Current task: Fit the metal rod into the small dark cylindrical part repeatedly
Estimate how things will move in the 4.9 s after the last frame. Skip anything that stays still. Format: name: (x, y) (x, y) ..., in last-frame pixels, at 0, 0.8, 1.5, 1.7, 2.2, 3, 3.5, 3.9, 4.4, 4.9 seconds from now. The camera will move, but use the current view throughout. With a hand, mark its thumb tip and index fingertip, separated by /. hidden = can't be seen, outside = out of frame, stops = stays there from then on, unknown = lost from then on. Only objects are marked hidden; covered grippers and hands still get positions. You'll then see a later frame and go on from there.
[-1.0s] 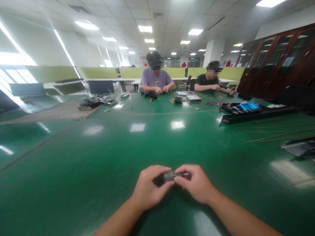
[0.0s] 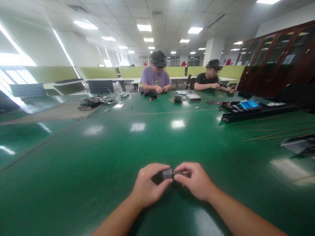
left hand: (170, 179)/(170, 170) (170, 178)/(169, 169) (170, 178)/(170, 168) (169, 178)/(170, 169) (169, 177)/(169, 168) (168, 176)/(168, 167) (167, 175)/(167, 167) stops
right hand: (175, 177)/(174, 176) (176, 177)/(175, 175) (176, 176)/(175, 173) (176, 175)/(176, 173) (176, 175)/(176, 172) (176, 174)/(176, 172) (177, 173)/(177, 170) stops

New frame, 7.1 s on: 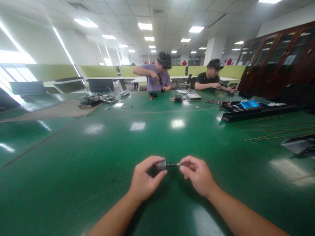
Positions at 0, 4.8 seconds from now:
left hand: (165, 170)/(165, 162) (107, 166)/(99, 162)
right hand: (180, 167)/(180, 167) (173, 171)/(173, 160)

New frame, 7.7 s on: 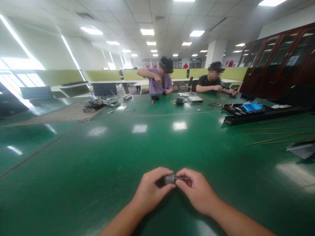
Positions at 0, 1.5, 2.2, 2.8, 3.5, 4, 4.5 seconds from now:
left hand: (174, 184)/(174, 176) (173, 183)/(173, 174) (172, 182)/(172, 173) (171, 182)/(172, 174) (170, 181)/(171, 172) stops

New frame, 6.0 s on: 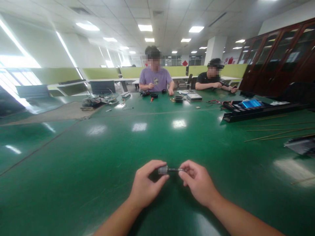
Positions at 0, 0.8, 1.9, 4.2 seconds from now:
left hand: (167, 175)/(167, 166) (166, 174)/(166, 165) (166, 174)/(166, 165) (157, 196)/(154, 174)
right hand: (180, 173)/(180, 173) (181, 171)/(180, 172) (181, 171)/(181, 171) (175, 175)/(172, 185)

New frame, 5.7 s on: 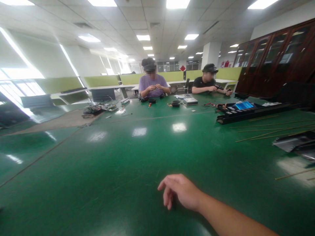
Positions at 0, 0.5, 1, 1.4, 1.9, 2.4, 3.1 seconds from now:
small cylindrical part with metal rod: hidden hidden (108, 170) (160, 172) (163, 174) (162, 172) (166, 176)
right hand: (164, 178)/(159, 191) (162, 180)/(159, 190) (162, 183)/(162, 183) (175, 180)/(171, 165) (173, 184)/(169, 171) stops

